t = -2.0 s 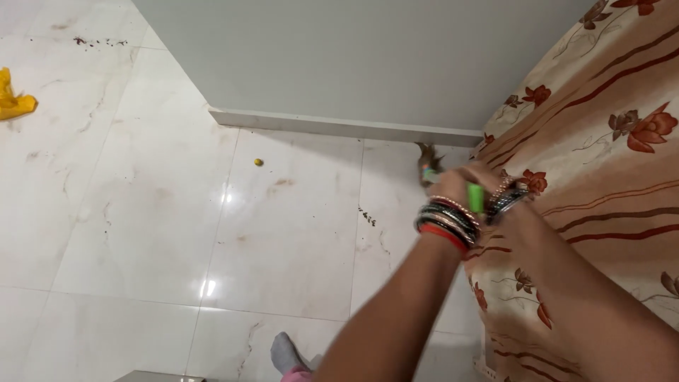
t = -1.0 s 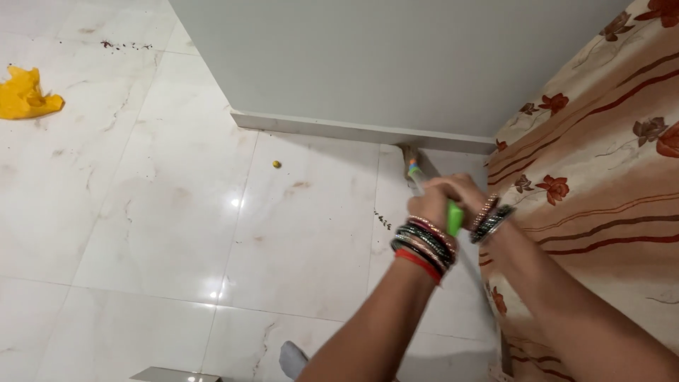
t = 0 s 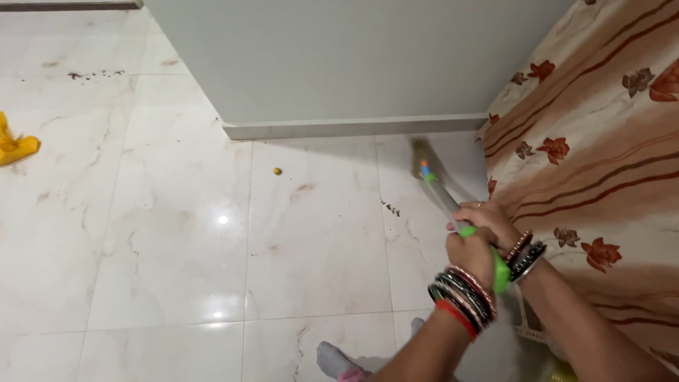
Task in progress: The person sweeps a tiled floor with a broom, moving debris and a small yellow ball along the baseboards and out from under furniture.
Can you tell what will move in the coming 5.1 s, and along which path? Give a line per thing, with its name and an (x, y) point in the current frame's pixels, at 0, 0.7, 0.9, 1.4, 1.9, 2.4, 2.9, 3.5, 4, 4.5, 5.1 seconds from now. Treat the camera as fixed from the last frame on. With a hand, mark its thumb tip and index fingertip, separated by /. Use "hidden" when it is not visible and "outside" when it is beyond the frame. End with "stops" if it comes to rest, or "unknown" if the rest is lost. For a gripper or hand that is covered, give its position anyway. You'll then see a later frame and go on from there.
grass broom with green handle: (449, 207) (362, 205) (403, 210) (338, 222) (441, 219) (397, 251) (421, 238) (353, 259) (392, 258) (398, 280) (404, 253)
small dark leafy sprig: (390, 208) (390, 208) (390, 208) (347, 195) (270, 193) stops
left hand: (489, 234)/(482, 232) (417, 233)/(405, 227) (444, 250)/(432, 248) (376, 251)/(369, 247) (487, 268)/(447, 256) (423, 280)/(429, 283) (455, 287)/(438, 275) (359, 278)/(364, 280) (416, 290)/(417, 283) (402, 296)/(412, 304) (405, 283)/(405, 282)
right hand: (455, 212)/(452, 217) (381, 217)/(381, 208) (418, 224)/(416, 218) (346, 235)/(344, 235) (452, 236)/(448, 229) (392, 259)/(400, 261) (426, 251)/(426, 238) (347, 260)/(355, 264) (405, 274)/(408, 275) (390, 275)/(395, 276) (404, 259)/(405, 261)

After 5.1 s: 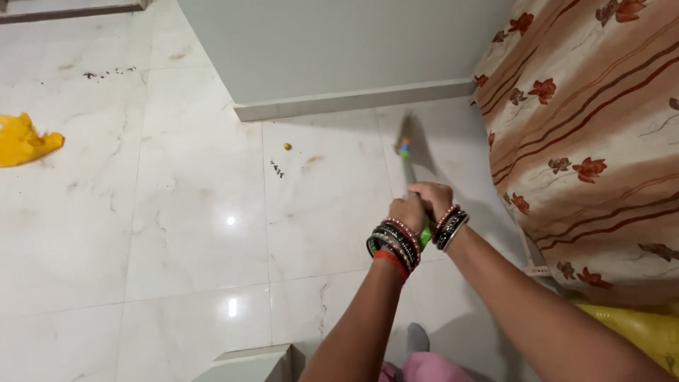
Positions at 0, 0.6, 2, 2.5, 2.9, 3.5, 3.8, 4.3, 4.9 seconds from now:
grass broom with green handle: (411, 180) (339, 201) (486, 143) (408, 172) (438, 158) (394, 197) (413, 176) (463, 210) (465, 187)
left hand: (414, 204)/(414, 208) (367, 221)/(369, 221) (518, 159)/(511, 160) (445, 177)/(436, 179) (481, 180)/(458, 182) (420, 210)/(419, 209) (453, 199)/(438, 197) (479, 244)/(476, 245) (495, 218)/(466, 212)
right hand: (411, 188)/(411, 190) (347, 209)/(346, 209) (483, 158)/(478, 158) (416, 175)/(416, 177) (449, 167)/(441, 164) (403, 200)/(404, 203) (425, 183)/(421, 178) (466, 221)/(471, 221) (468, 196)/(474, 199)

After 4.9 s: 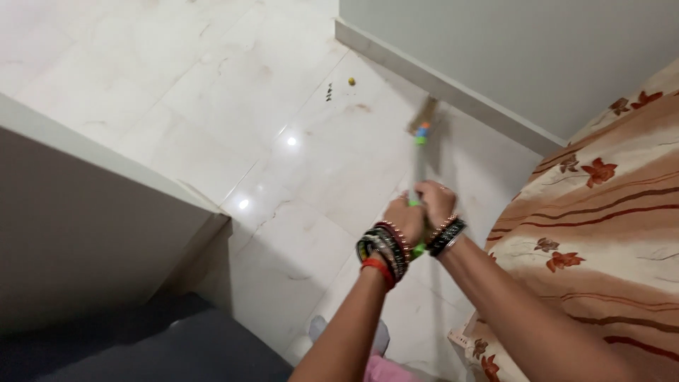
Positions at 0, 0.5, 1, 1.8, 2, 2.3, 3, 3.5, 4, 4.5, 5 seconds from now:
grass broom with green handle: (418, 172) (412, 239) (321, 165) (315, 173) (333, 145) (391, 155) (385, 117) (437, 118) (360, 87) (411, 95) (353, 82)
small yellow ball: (351, 82) (351, 82) (351, 82) (351, 82) (351, 82) (351, 82) (345, 65) (315, 50) (294, 51) (287, 67) (290, 80)
left hand: (413, 207)/(401, 193) (367, 247)/(364, 242) (327, 192)/(317, 192) (330, 204)/(329, 212) (346, 176)/(343, 186) (387, 184)/(386, 190) (411, 139)/(402, 151) (433, 130)/(431, 143) (388, 115)/(382, 128) (405, 100)/(408, 117) (373, 105)/(362, 111)
right hand: (418, 187)/(420, 192) (401, 238)/(403, 239) (324, 175)/(325, 183) (326, 184)/(322, 188) (346, 160)/(345, 164) (385, 162)/(385, 167) (391, 128)/(387, 129) (434, 123)/(433, 128) (369, 96)/(373, 100) (405, 101)/(408, 100) (360, 98)/(363, 99)

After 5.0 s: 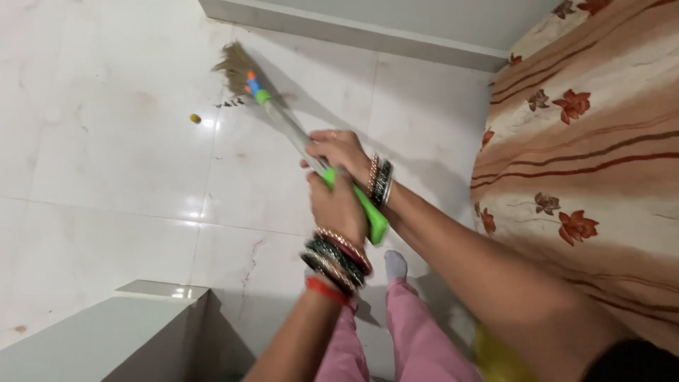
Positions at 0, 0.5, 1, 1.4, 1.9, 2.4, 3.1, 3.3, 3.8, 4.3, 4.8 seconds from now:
grass broom with green handle: (294, 135) (373, 138) (282, 118) (300, 138) (244, 93) (241, 71) (225, 80) (236, 69) (267, 50) (276, 119) (282, 78)
small yellow ball: (195, 118) (197, 120) (206, 126) stops
left hand: (339, 169)/(323, 168) (370, 168)/(373, 175) (306, 151)/(311, 149) (316, 182)/(314, 175) (274, 117)/(300, 131) (260, 62)/(281, 68) (225, 63)/(242, 65) (244, 61)/(251, 57) (270, 47)/(275, 34) (262, 111)/(281, 100) (282, 69)/(290, 64)
right hand: (310, 147)/(309, 137) (370, 152)/(370, 153) (288, 133)/(288, 137) (304, 154)/(301, 155) (261, 101)/(260, 101) (283, 77)/(272, 72) (263, 65)/(256, 67) (291, 57)/(269, 56) (332, 14)/(291, 18) (316, 67)/(290, 85) (321, 28)/(301, 42)

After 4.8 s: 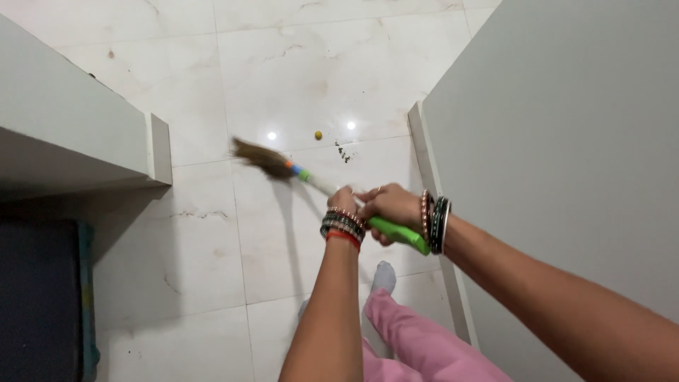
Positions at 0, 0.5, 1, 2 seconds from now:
grass broom with green handle: (329, 191) (315, 168) (325, 169) (326, 151)
left hand: (346, 186)/(356, 191) (321, 163)/(329, 167) (345, 157)/(341, 169) (356, 161)/(345, 162)
right hand: (363, 214)/(358, 198) (351, 211)/(349, 178) (363, 186)/(360, 177) (362, 180)/(353, 174)

